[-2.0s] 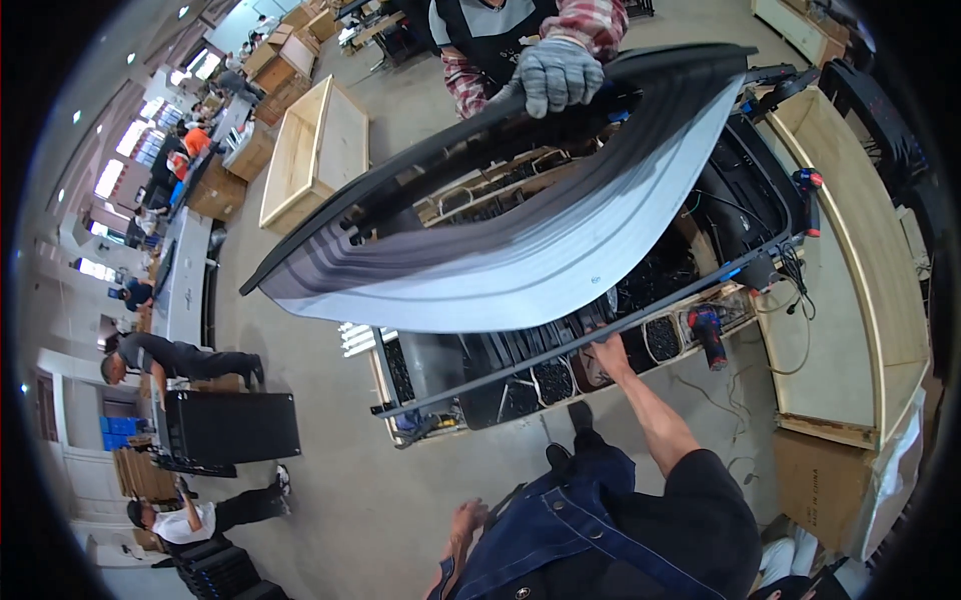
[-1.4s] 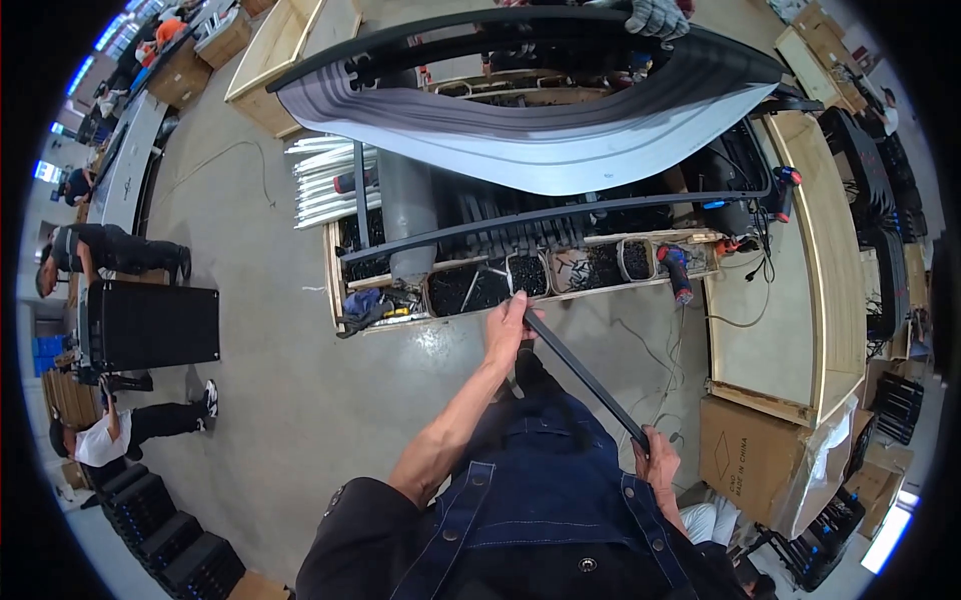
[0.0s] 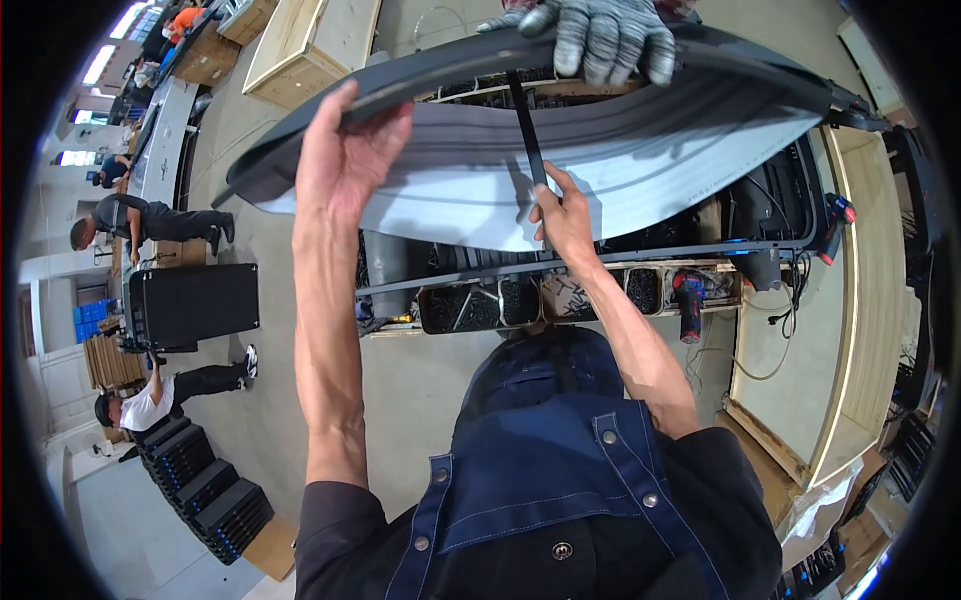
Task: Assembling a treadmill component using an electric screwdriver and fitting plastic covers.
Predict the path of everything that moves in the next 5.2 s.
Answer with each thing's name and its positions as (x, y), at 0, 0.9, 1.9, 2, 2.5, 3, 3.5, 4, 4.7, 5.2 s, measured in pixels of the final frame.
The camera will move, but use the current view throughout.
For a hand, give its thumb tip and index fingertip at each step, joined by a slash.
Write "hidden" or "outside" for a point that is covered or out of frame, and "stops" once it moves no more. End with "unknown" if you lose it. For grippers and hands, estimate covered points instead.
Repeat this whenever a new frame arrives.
treadmill deck with dark belt: (533, 142) (534, 116) (544, 130) (543, 130) (529, 147) (524, 149) (533, 143) (526, 147) (555, 148) (542, 145)
black metal bar: (530, 138) (550, 236) (546, 247) (544, 245) hidden hidden hidden hidden hidden hidden
left hand: (348, 90)/(380, 92) (424, 181)/(437, 183) (441, 219)/(448, 227) (440, 223)/(448, 229) (419, 256)/(426, 257) (432, 268)/(436, 269) (459, 293)/(464, 294) (386, 271)/(423, 259) (383, 254)/(402, 247) (386, 258)/(415, 257)
right hand: (541, 189)/(543, 172) (537, 197)/(534, 206) (543, 228)/(541, 216) (553, 229)/(550, 216) (771, 212)/(760, 213) (765, 218)/(763, 231) (773, 225)/(768, 233) (769, 227)/(765, 222) (762, 225)/(754, 227) (755, 298)/(750, 293)

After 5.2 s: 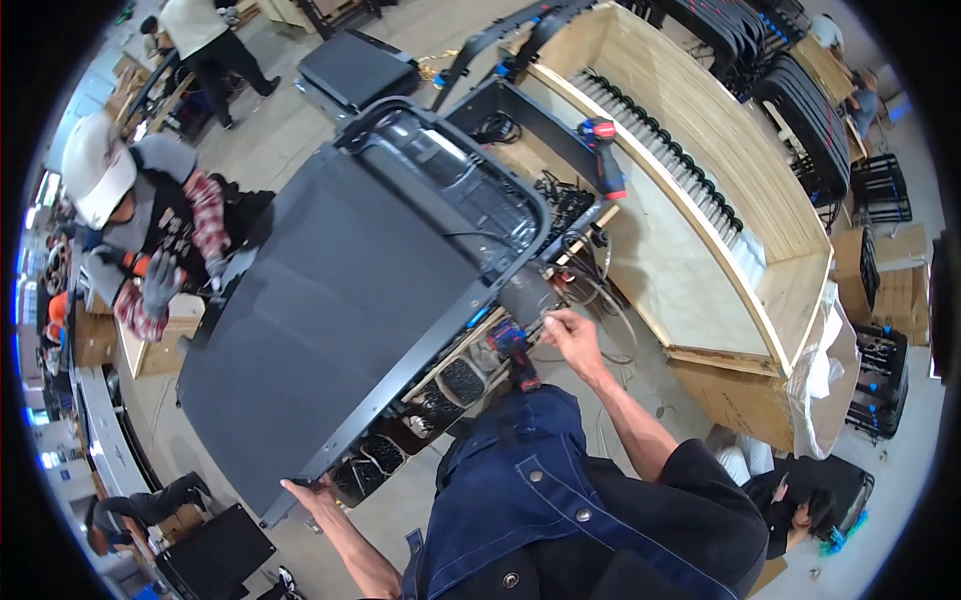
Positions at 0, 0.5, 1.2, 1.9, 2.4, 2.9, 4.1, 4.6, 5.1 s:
treadmill deck with dark belt: (318, 322) (327, 326) (330, 346) (285, 373) stops
black pneumatic screwdriver: hidden (611, 235) (624, 235) (758, 281) (643, 421) (407, 436) (374, 409) (324, 444) (292, 449)
black bolt: hidden hidden hidden hidden hidden hidden (366, 464) (341, 469) hidden
left hand: (278, 482)/(297, 468) (277, 476)/(296, 457) (290, 478)/(312, 463) (365, 479)/(359, 476) (364, 468)/(363, 462) (370, 472)/(372, 464) (369, 473)/(362, 468) (350, 460)/(355, 449) (339, 442)/(371, 435)
right hand: (547, 321)/(543, 316) (609, 255)/(606, 252) (611, 239)/(611, 236) (764, 271)/(755, 244) (641, 419)/(646, 353) (382, 447)/(373, 359) (353, 392)/(346, 364) (312, 450)/(295, 406) (299, 459)/(271, 448)

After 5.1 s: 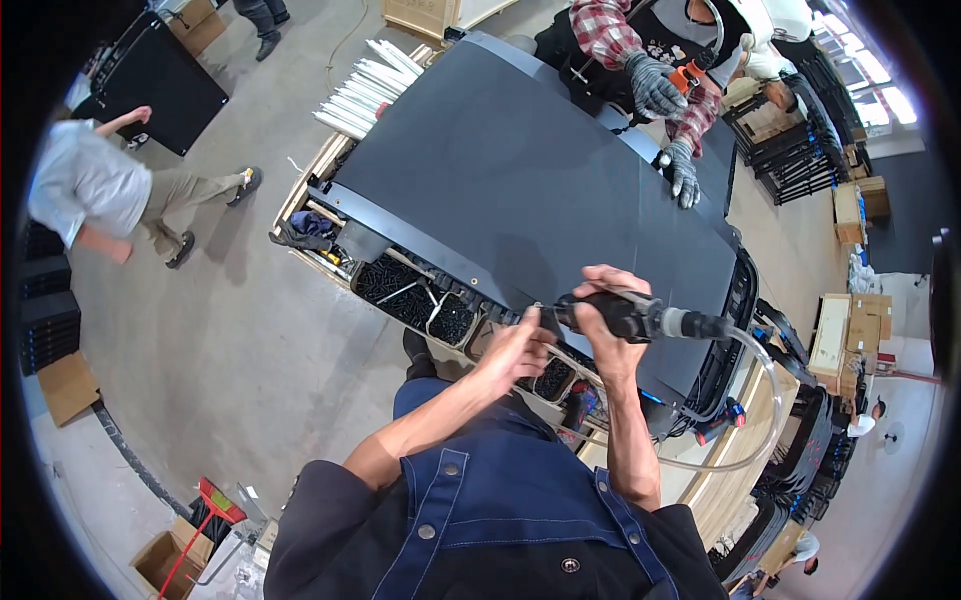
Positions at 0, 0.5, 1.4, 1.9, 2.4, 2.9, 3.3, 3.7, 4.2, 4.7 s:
black pneumatic screwdriver: (623, 315) (560, 354) (582, 299) (586, 315) (582, 326) (620, 323) (586, 329) (592, 294) (598, 302) (598, 302)
small silver wrench: hidden hidden hidden hidden hidden hidden hidden hidden (427, 296) (408, 310)
left hand: (533, 308)/(547, 342) (498, 251)/(486, 249) (503, 251)/(487, 247) (496, 248)/(485, 256) (497, 250)/(486, 252) (498, 250)/(485, 251) (500, 250)/(488, 248) (500, 254)/(487, 253) (410, 301)/(404, 291) (404, 323)/(413, 296)
right hand: (582, 306)/(605, 276) (527, 339)/(521, 325) (549, 315)/(549, 285) (547, 326)/(546, 292) (546, 331)/(545, 312) (584, 313)/(609, 279) (548, 319)/(553, 295) (549, 298)/(566, 257) (496, 362)/(500, 358) (452, 337)/(454, 332)

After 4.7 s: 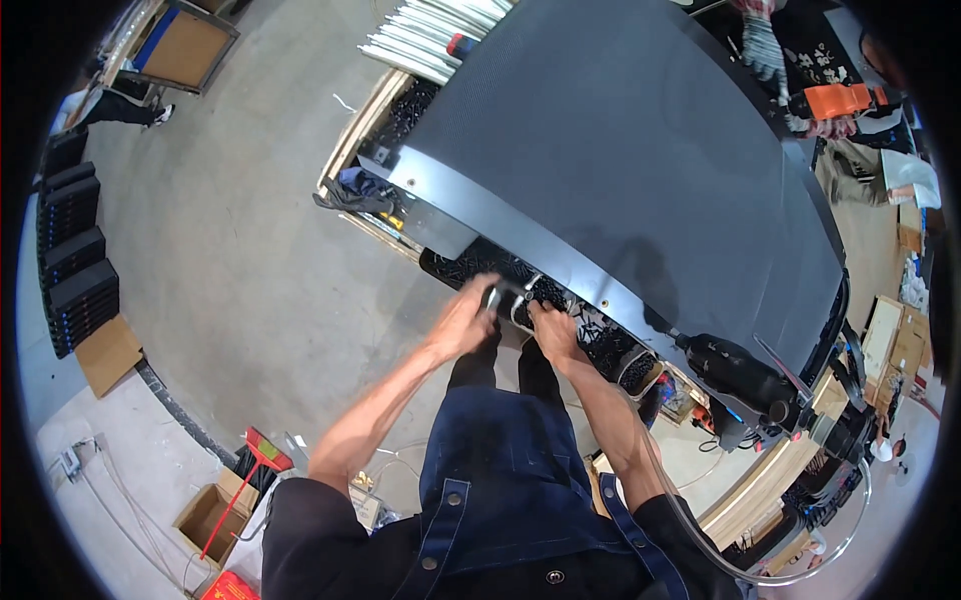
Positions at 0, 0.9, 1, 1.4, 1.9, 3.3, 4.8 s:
black pneumatic screwdriver: (743, 375) (743, 375) (743, 375) (743, 375) (743, 375) (765, 376) (778, 366)
small silver wrench: (493, 297) (557, 452) (568, 465) (614, 479) (650, 437) (596, 353) hidden
left hand: (487, 313)/(500, 280) (602, 396)/(598, 378) (613, 405)/(608, 391) (645, 434)/(636, 419) (645, 438)/(651, 431) (644, 314)/(646, 307) (586, 304)/(602, 311)
right hand: (535, 317)/(537, 311) (620, 387)/(617, 376) (628, 405)/(628, 392) (662, 435)/(656, 424) (669, 436)/(659, 425) (714, 369)/(756, 333) (724, 340)/(760, 315)

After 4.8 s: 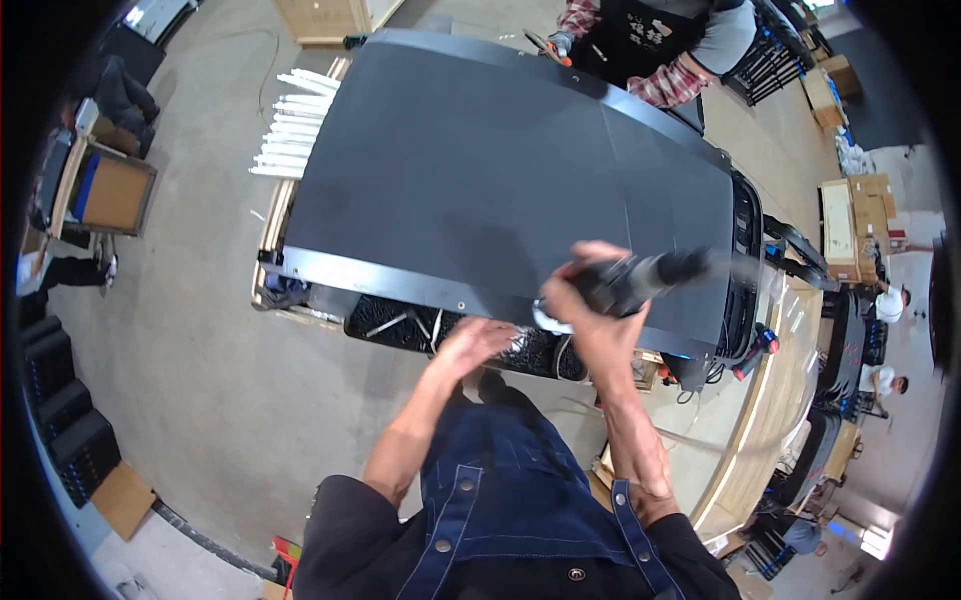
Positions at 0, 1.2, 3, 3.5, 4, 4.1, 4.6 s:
black pneumatic screwdriver: (619, 285) (715, 421) hidden hidden hidden hidden hidden
orange pneumatic screwdriver: hidden hidden (678, 427) (665, 479) (690, 485) (696, 482) (707, 482)
left hand: (484, 316)/(504, 318) (553, 334)/(552, 331) (514, 355)/(506, 342) (542, 363)/(533, 343) (512, 352)/(516, 343) (512, 353)/(519, 343) (517, 332)/(516, 334)
right hand: (552, 288)/(580, 253) (703, 418)/(713, 415) (679, 423)/(677, 427) (687, 490)/(674, 473) (719, 482)/(700, 464) (725, 479)/(709, 462) (727, 477)/(733, 458)

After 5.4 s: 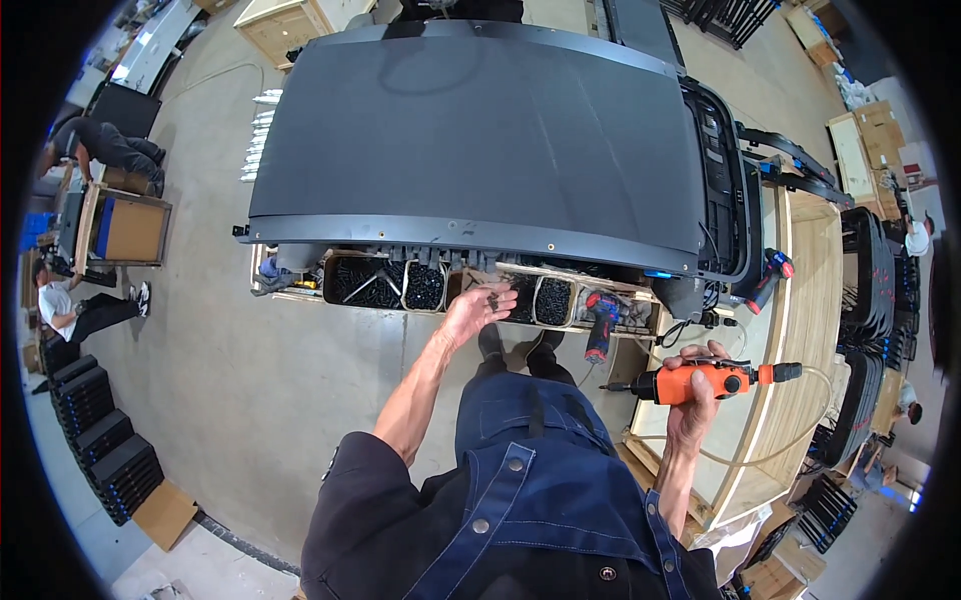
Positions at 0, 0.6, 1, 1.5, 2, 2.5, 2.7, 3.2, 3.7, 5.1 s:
orange pneumatic screwdriver: (700, 381) (699, 367) (715, 365) (750, 340) (779, 301) (752, 258) (753, 254) (755, 261) (743, 258) (768, 302)
handful of small black screws: (493, 301) (520, 325) (583, 357) (630, 336) hidden hidden hidden hidden hidden (615, 332)
left hand: (489, 289)/(507, 286) (519, 299)/(538, 307) (580, 325)/(599, 334) (627, 303)/(640, 313) (675, 267)/(685, 284) (613, 307)/(623, 311) (560, 317)/(564, 322) (504, 309)/(512, 309) (507, 309)/(514, 311) (611, 310)/(621, 302)
right hand: (699, 374)/(713, 342) (705, 356)/(716, 322) (731, 358)/(742, 331) (762, 332)/(768, 313) (760, 290)/(781, 272) (711, 259)/(727, 231) (717, 257)/(733, 229) (718, 263)/(735, 232) (707, 261)/(713, 242) (765, 301)/(771, 266)

